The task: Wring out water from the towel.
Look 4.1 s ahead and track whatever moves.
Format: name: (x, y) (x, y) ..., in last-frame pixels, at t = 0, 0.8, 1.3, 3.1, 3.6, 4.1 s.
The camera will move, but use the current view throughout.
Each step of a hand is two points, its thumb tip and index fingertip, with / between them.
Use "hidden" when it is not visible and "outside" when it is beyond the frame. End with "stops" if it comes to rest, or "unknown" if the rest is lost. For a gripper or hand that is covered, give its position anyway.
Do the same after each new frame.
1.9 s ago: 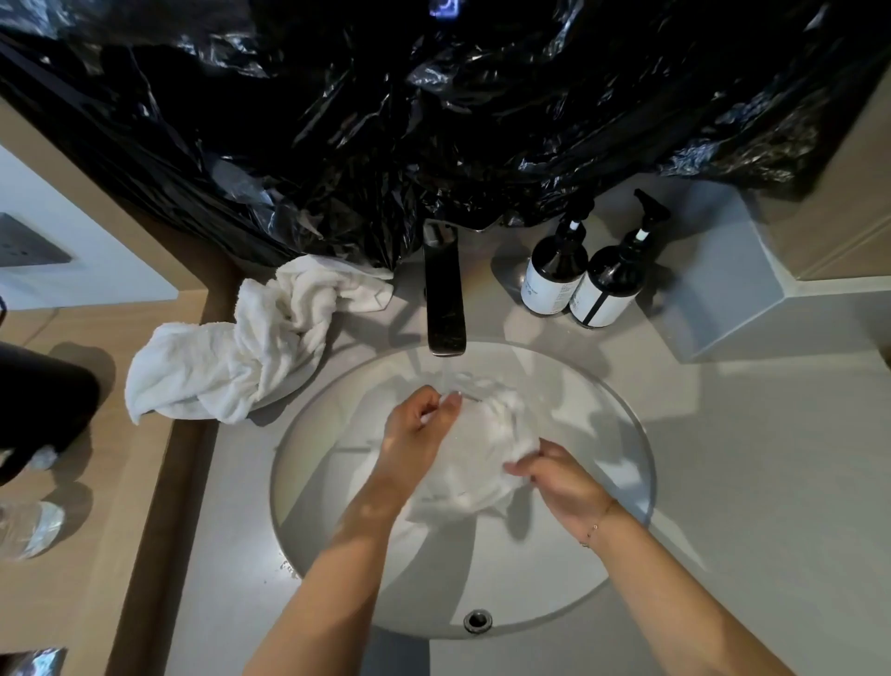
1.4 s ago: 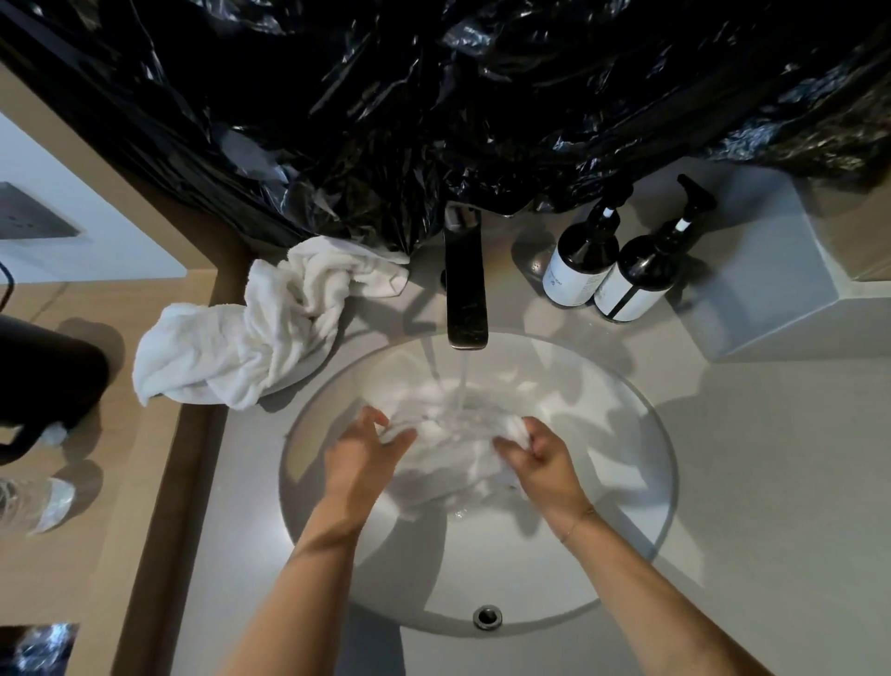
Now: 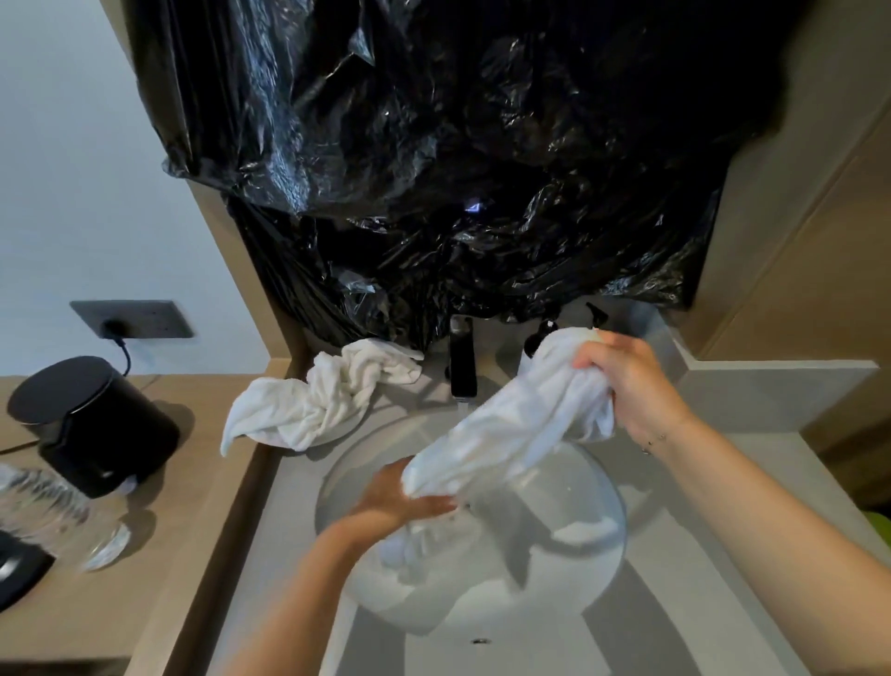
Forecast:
wet white hand towel: (508, 425) (457, 463) (435, 472) (429, 465) (478, 469) (509, 477)
left hand: (466, 503)/(442, 468) (466, 373)/(464, 420) (393, 432)/(396, 440) (410, 456)/(427, 453) (435, 439)/(466, 450) (480, 430)/(493, 448)
right hand: (575, 361)/(562, 356) (418, 532)/(445, 464) (466, 473)/(463, 460) (447, 440)/(442, 442) (509, 437)/(483, 438) (554, 456)/(511, 462)

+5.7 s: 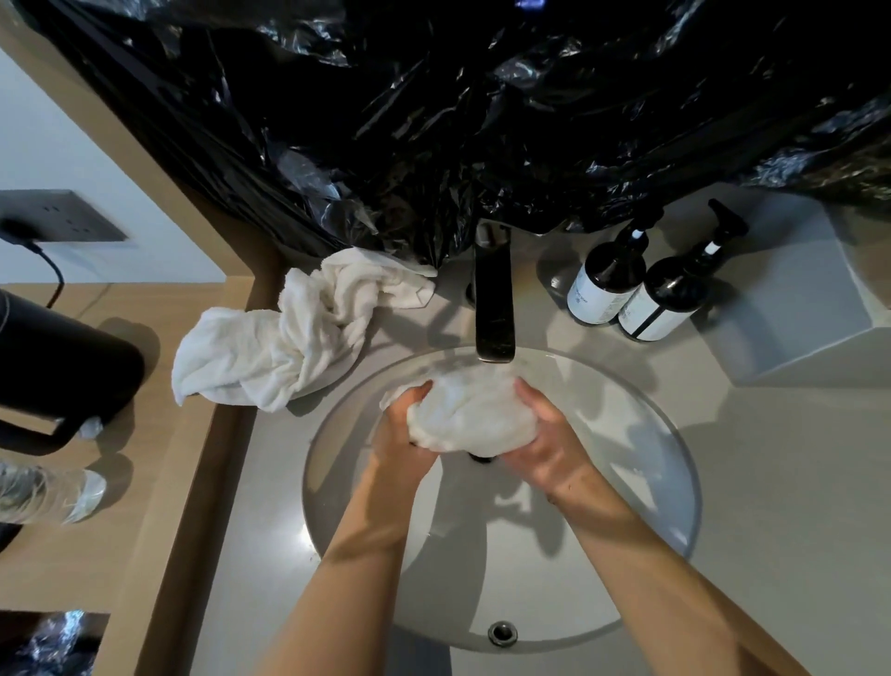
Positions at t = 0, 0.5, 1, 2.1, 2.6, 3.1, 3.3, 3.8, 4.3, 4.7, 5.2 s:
wet white hand towel: (471, 413) (526, 419) (536, 423) (445, 425) (450, 428) (492, 414) (511, 412) (478, 412) (485, 429) (506, 427) (515, 428)
left hand: (426, 388)/(438, 392) (514, 401)/(521, 380) (518, 403)/(505, 372) (453, 422)/(447, 426) (411, 404)/(434, 415) (482, 366)/(489, 371) unknown
right hand: (516, 382)/(479, 388) (588, 397)/(528, 408) (561, 440)/(543, 431) (475, 357)/(446, 369) (492, 369)/(459, 377) (536, 445)/(520, 448) (516, 468)/(569, 394) (515, 438)/(520, 395) (546, 406)/(545, 417) (522, 415)/(526, 419) (563, 378)/(532, 386)

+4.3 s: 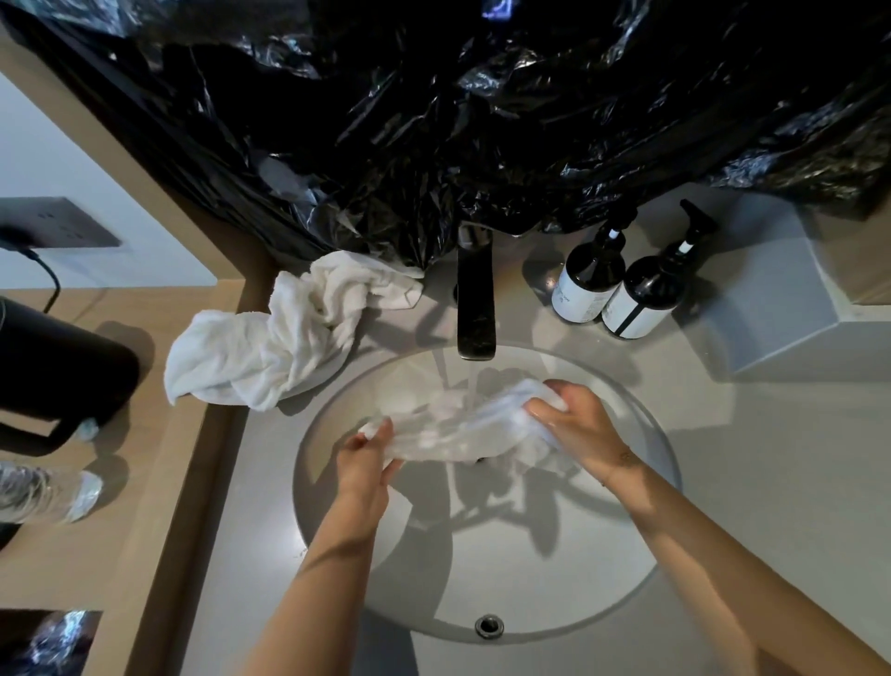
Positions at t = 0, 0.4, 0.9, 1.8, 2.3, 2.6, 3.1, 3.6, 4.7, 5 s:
wet white hand towel: (473, 426) (487, 422) (499, 424) (442, 411) (484, 416) (466, 430) (431, 456) (433, 435) (447, 418) (457, 413)
left hand: (392, 423)/(389, 425) (491, 488)/(442, 377) (494, 439)/(479, 379) (419, 441)/(464, 453) (498, 444)/(468, 417) unknown
right hand: (531, 402)/(531, 414) (502, 410)/(506, 414) (546, 375)/(515, 383) (445, 391)/(439, 374) (518, 370)/(496, 380) unknown

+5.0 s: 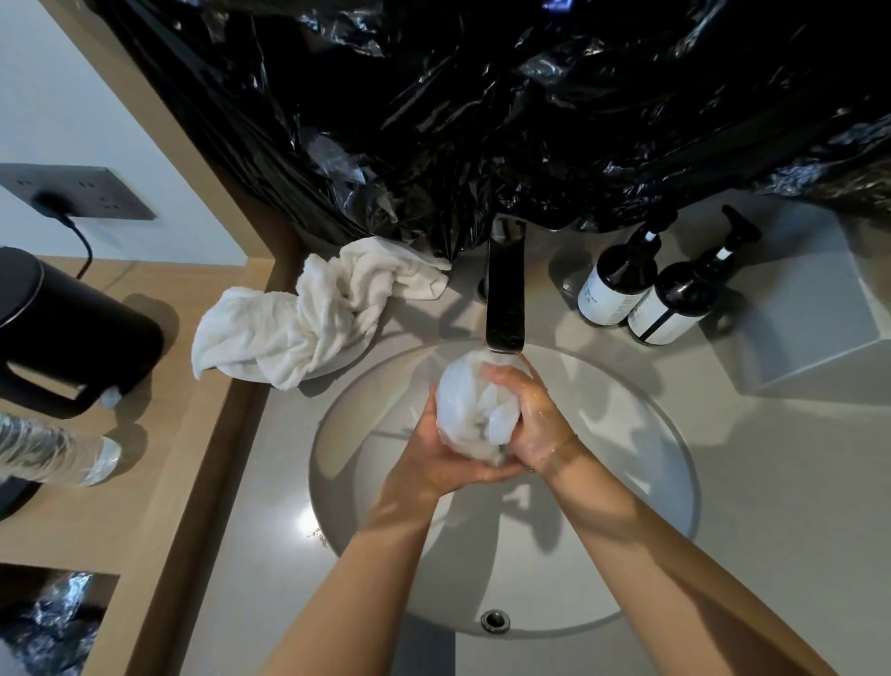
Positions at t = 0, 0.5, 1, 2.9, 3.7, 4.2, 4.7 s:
wet white hand towel: (476, 407) (489, 418) (512, 418) hidden hidden (499, 402) (478, 410)
left hand: (508, 445)/(490, 409) (480, 403)/(489, 406) (464, 382)/(499, 388) unknown
right hand: (480, 367)/(473, 361) (513, 405)/(500, 406) (554, 388)/(535, 401) unknown

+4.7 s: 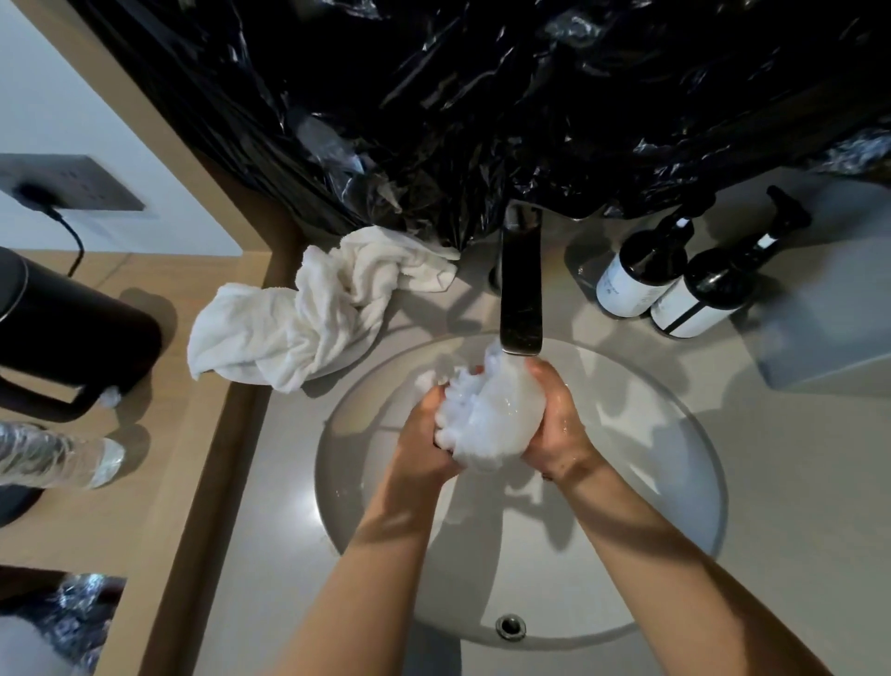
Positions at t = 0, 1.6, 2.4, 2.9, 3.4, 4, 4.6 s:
wet white hand towel: (490, 410) (544, 405) (503, 433) (507, 398) (512, 461) (559, 501) (600, 477)
dark metal faucet lever: (547, 202) (547, 202) (547, 202) (547, 202) (547, 202) (547, 202) (559, 230)
left hand: (502, 424)/(497, 396) (490, 342)/(489, 354) (465, 384)/(503, 401) (473, 353)/(485, 355) (496, 418)/(513, 434) (471, 428)/(480, 405) (576, 308)/(602, 222)
right hand: (523, 359)/(482, 369) (581, 371)/(536, 368) (516, 386)/(496, 391) (537, 350)/(502, 363) (542, 438)/(529, 430) (573, 441)/(590, 440) (616, 405)/(617, 393)

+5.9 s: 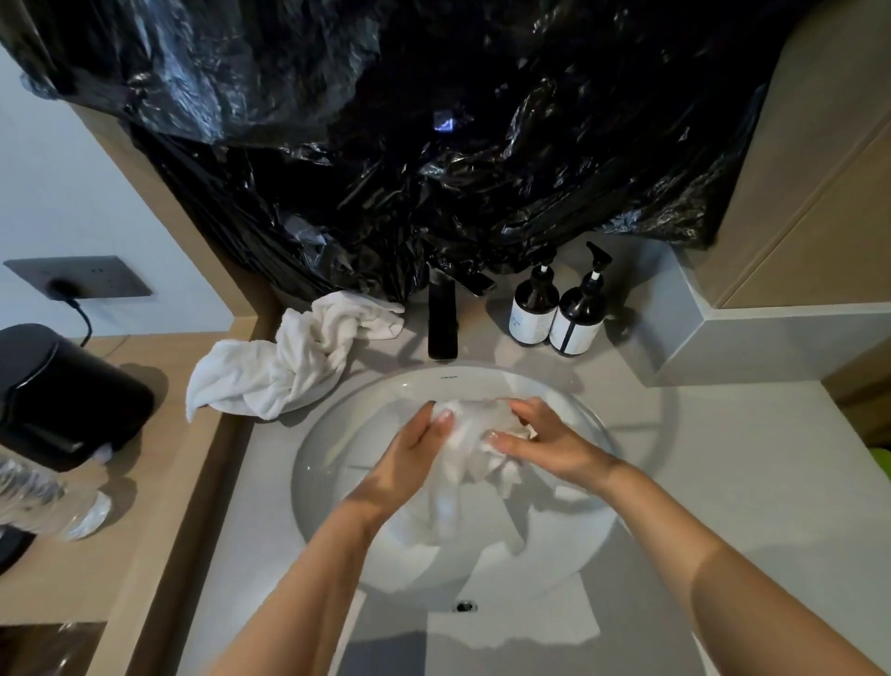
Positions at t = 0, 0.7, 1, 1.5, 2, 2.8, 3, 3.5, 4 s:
wet white hand towel: (471, 446) (491, 446) (497, 444) (476, 424) (461, 392) (467, 375) (456, 383) (464, 371) (465, 416)
left hand: (449, 411)/(468, 420) (505, 489)/(469, 427) (450, 441)/(458, 455) (445, 368)/(461, 372) (435, 364)/(436, 375) (419, 393)/(418, 370) (450, 367)/(459, 346) (484, 338)/(488, 319) (377, 415)/(381, 405)
right hand: (486, 434)/(486, 406) (479, 429)/(506, 432) (502, 386)/(535, 393) (514, 396)/(523, 399) (496, 385)/(482, 369) (537, 405)/(529, 384) (505, 451)/(502, 427) (426, 451)/(459, 416) (511, 433)/(497, 403)

